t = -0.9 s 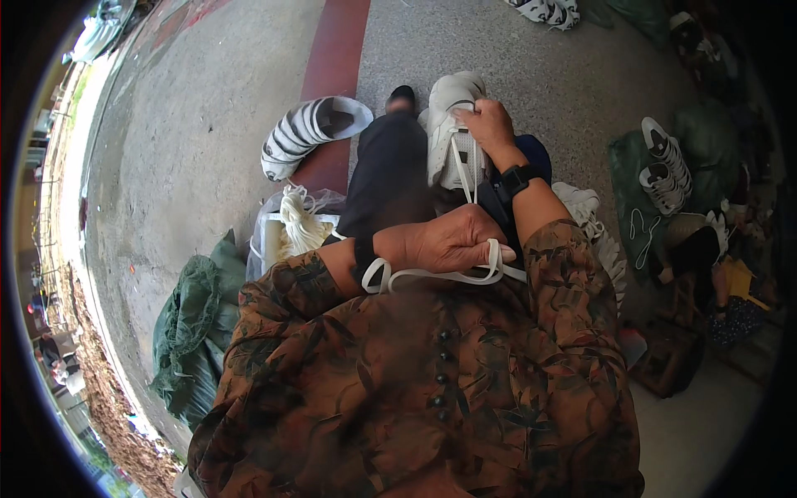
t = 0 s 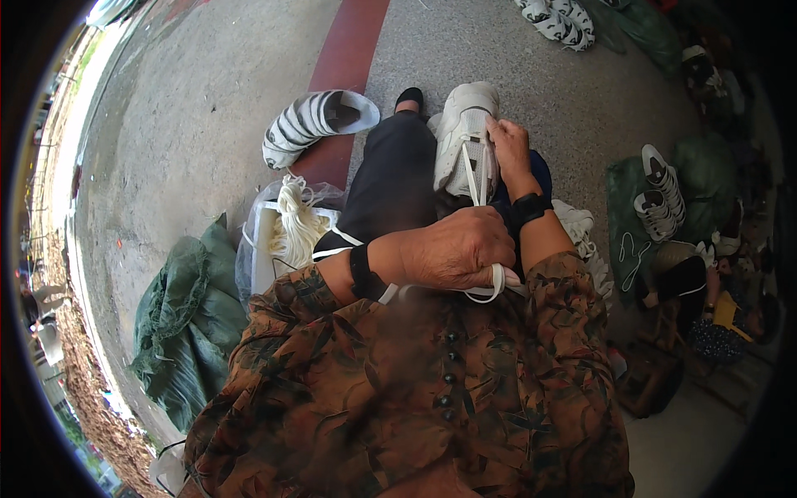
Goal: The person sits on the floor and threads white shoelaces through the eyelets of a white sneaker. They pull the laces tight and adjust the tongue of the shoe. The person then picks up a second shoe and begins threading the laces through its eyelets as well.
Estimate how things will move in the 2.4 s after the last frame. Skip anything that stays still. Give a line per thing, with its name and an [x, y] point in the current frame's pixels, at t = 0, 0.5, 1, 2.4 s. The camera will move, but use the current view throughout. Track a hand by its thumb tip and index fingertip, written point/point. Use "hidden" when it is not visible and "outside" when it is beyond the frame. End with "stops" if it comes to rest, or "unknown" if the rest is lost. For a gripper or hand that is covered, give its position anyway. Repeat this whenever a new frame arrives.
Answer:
white shoelace: [496, 281] [483, 207] [495, 202] [457, 265]
left hand: [512, 285]/[493, 269] [512, 299]/[497, 279] [441, 240]/[422, 243] [465, 169]/[459, 146]
right hand: [486, 120]/[491, 139] [476, 163]/[473, 155] [602, 163]/[596, 175] [484, 146]/[489, 146]

